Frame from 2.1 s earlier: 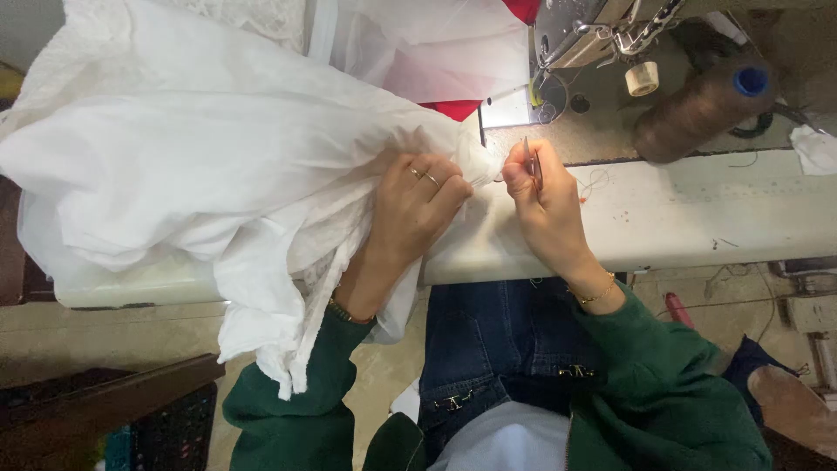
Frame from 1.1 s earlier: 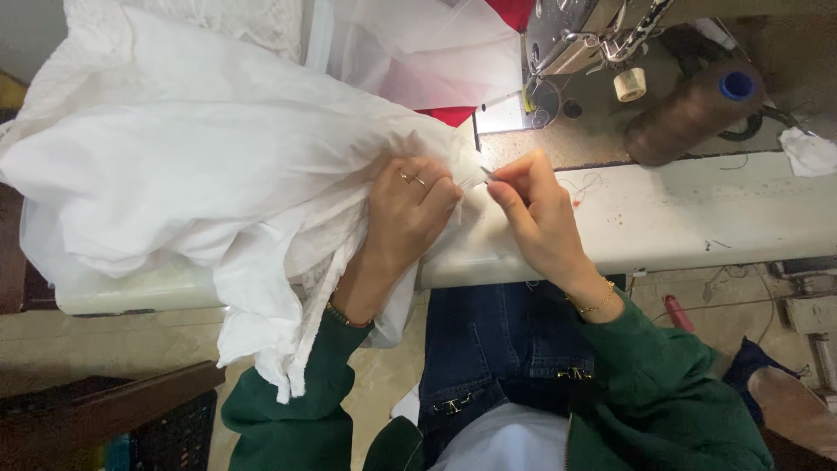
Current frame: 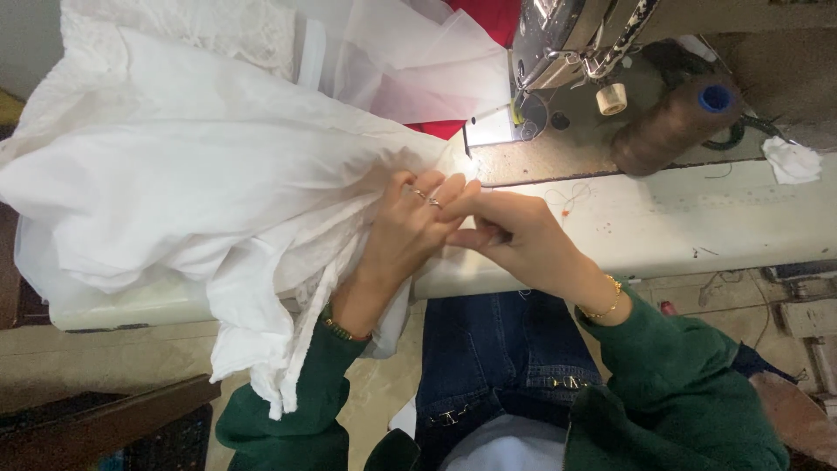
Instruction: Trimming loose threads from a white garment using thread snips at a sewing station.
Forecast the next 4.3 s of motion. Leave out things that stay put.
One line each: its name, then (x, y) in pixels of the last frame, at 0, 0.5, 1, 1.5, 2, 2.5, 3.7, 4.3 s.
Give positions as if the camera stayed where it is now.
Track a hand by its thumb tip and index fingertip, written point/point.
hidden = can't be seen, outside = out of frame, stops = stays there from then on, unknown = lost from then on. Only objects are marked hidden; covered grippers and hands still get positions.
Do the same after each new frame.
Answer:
white garment: (229, 177) (221, 181) (218, 187) (219, 191) (222, 186) (221, 188) (215, 193) (219, 185)
metal thread snips: (494, 230) (497, 189) (489, 190) (477, 221) (492, 203) (492, 188) (489, 199) hidden
left hand: (466, 203)/(468, 199) (432, 175)/(438, 157) (452, 205)/(452, 180) (442, 188)/(446, 192) (438, 184)/(443, 194) (440, 191)/(442, 188) (437, 188)/(444, 184) (435, 183)/(442, 186)
right hand: (447, 239)/(440, 218) (462, 181)/(461, 181) (459, 180)/(464, 184) (458, 196)/(438, 198) (461, 194)/(453, 165) (475, 186)/(484, 158) (476, 187)/(469, 162) (468, 169)/(479, 170)

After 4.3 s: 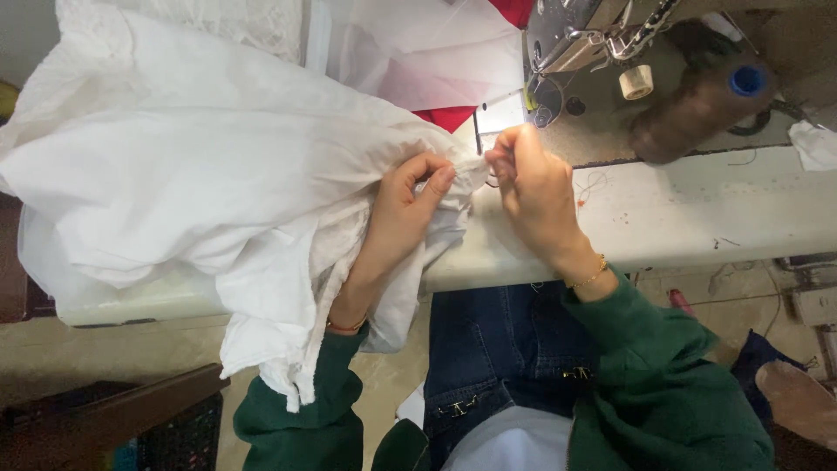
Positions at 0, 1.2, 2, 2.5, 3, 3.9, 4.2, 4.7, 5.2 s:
metal thread snips: hidden (481, 178) (610, 214) (501, 183) (501, 188) (496, 217) (496, 218) (511, 193) (499, 185)
left hand: (453, 169)/(460, 172) (451, 167)/(461, 168) (423, 155)/(435, 158) (472, 189)/(460, 173) (455, 180)/(446, 199) (452, 179)/(446, 208) (455, 181)/(446, 209) (459, 183)/(448, 206) (461, 185)/(447, 210)
right hand: (487, 154)/(499, 156) (467, 188)/(485, 181) (615, 216)/(618, 193) (476, 180)/(471, 165) (509, 193)/(483, 169) (481, 204)/(466, 174) (480, 204)/(467, 174) (507, 175)/(487, 155) (468, 184)/(473, 182)

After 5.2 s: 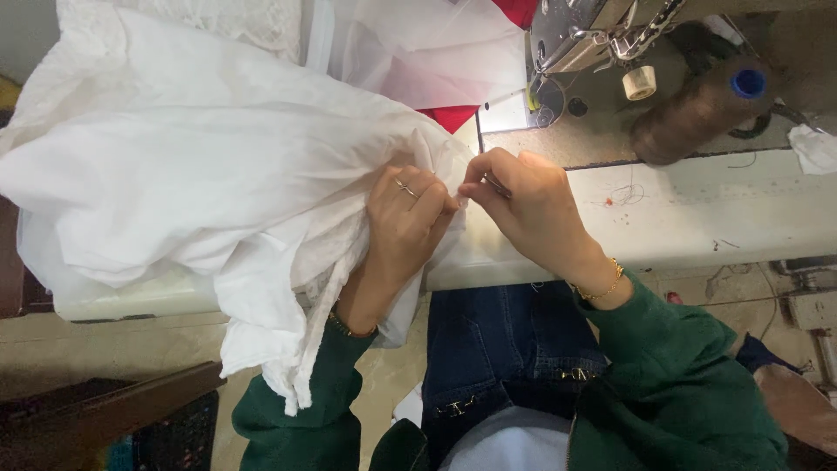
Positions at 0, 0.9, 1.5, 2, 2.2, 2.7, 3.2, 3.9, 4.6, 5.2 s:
metal thread snips: (498, 186) (519, 184) (525, 179) (502, 179) (505, 177) (508, 193) (526, 180) (498, 156) (477, 189) (484, 187)
left hand: (460, 185)/(446, 209) (474, 186)/(451, 209) (474, 183)/(461, 178) (464, 171)/(474, 165) (475, 180)/(471, 160) (451, 166)/(455, 166) (438, 160)/(444, 164) (452, 172)/(455, 174) (432, 173)/(447, 163) (440, 166)/(448, 166)
right hand: (467, 184)/(472, 182) (502, 193)/(525, 171) (513, 182)/(521, 164) (470, 178)/(476, 191) (463, 176)/(471, 185) (473, 195)/(474, 206) (492, 171)/(488, 157) (475, 151)/(472, 156) (473, 192)/(453, 160) (477, 187)/(458, 160)

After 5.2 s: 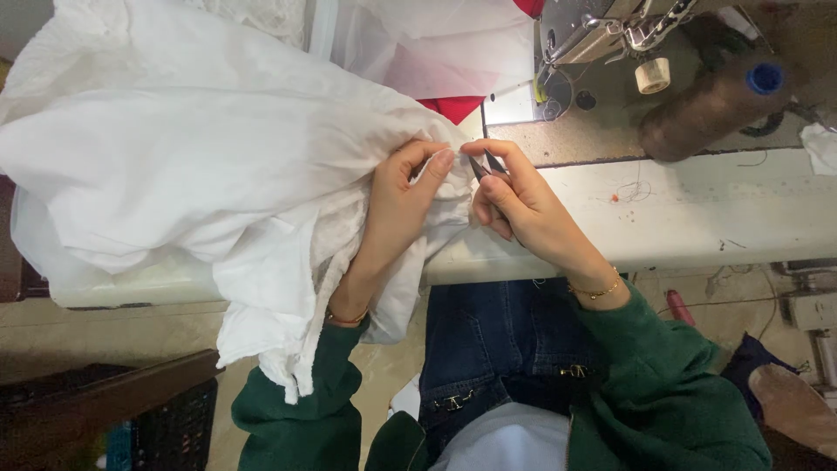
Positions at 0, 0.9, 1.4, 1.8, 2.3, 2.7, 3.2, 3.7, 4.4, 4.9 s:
metal thread snips: (493, 178) (500, 163) (485, 172) (502, 183) (510, 173) (515, 185) (508, 177) (506, 190) (494, 212) (510, 170)
left hand: (449, 155)/(457, 156) (453, 157)/(465, 158) (447, 160)/(460, 159) (441, 144)/(467, 161) (467, 173)/(469, 162) (455, 159)/(460, 158) (473, 176)/(468, 162) (448, 168)/(456, 186) (446, 173)/(455, 190) (456, 174)/(461, 190)
right hand: (486, 178)/(467, 150) (480, 153)/(494, 159) (468, 185)/(489, 174) (478, 179)/(486, 180) (470, 173)/(485, 186) (477, 183)/(485, 193) (476, 169)/(479, 165) (500, 191)/(482, 158) (486, 202)/(465, 157) (467, 173)/(472, 163)

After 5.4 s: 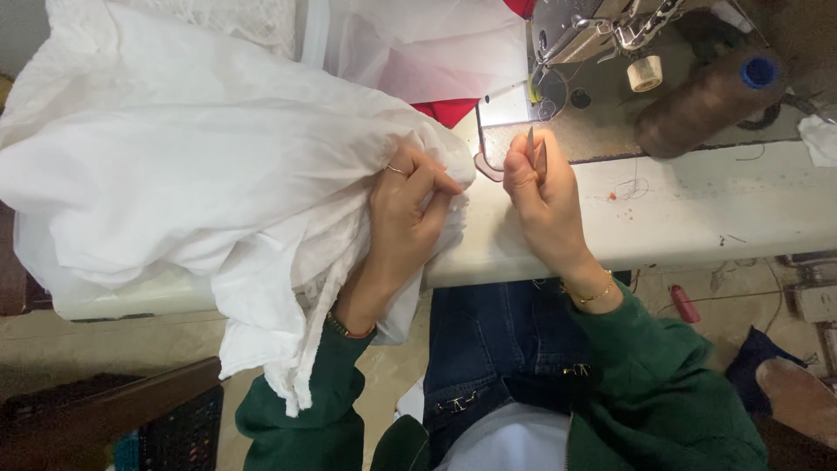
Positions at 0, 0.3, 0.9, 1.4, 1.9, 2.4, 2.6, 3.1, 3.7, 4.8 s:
metal thread snips: (536, 160) (528, 159) (496, 187) (508, 172) (498, 180) (500, 174) (498, 184) (510, 183) (497, 170) (496, 164)
left hand: (453, 177)/(456, 193) (457, 181)/(465, 172) (455, 181)/(456, 189) (454, 178)/(452, 183) (449, 171)/(454, 156) (461, 175)/(458, 160) (455, 171)/(457, 168) (472, 189)/(457, 172) (449, 181)/(460, 168) (467, 139)/(472, 139)
right hand: (514, 151)/(508, 166) (517, 161)/(513, 146) (472, 196)/(479, 171) (488, 174)/(495, 151) (461, 175)/(459, 171) (468, 170)/(471, 178) (468, 182)/(471, 186) (469, 161)/(455, 157) (467, 168)/(467, 178) (492, 161)/(474, 130)

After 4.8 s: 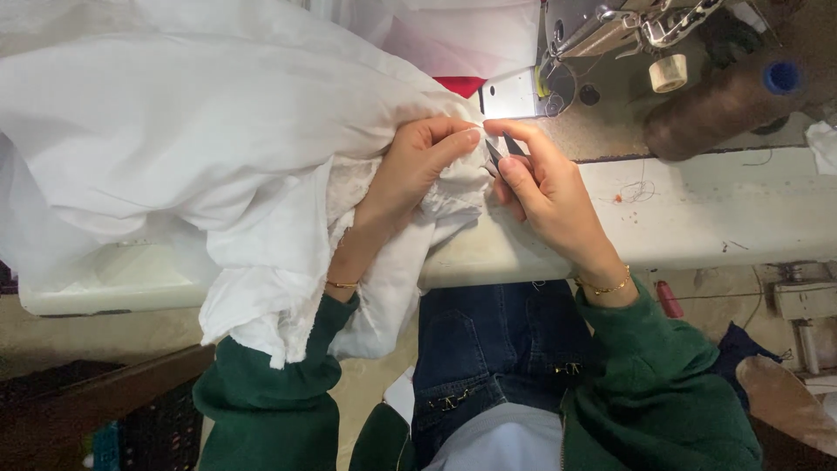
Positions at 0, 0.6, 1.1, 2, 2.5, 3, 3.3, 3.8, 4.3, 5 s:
metal thread snips: (509, 162) (511, 161) (511, 161) (511, 160) (530, 150) (513, 161) stops
right hand: (505, 158)/(488, 124) (506, 160)/(489, 126) (507, 160)/(489, 126) (507, 157)/(491, 130) (528, 142)/(504, 138) (512, 159)/(496, 130) stops

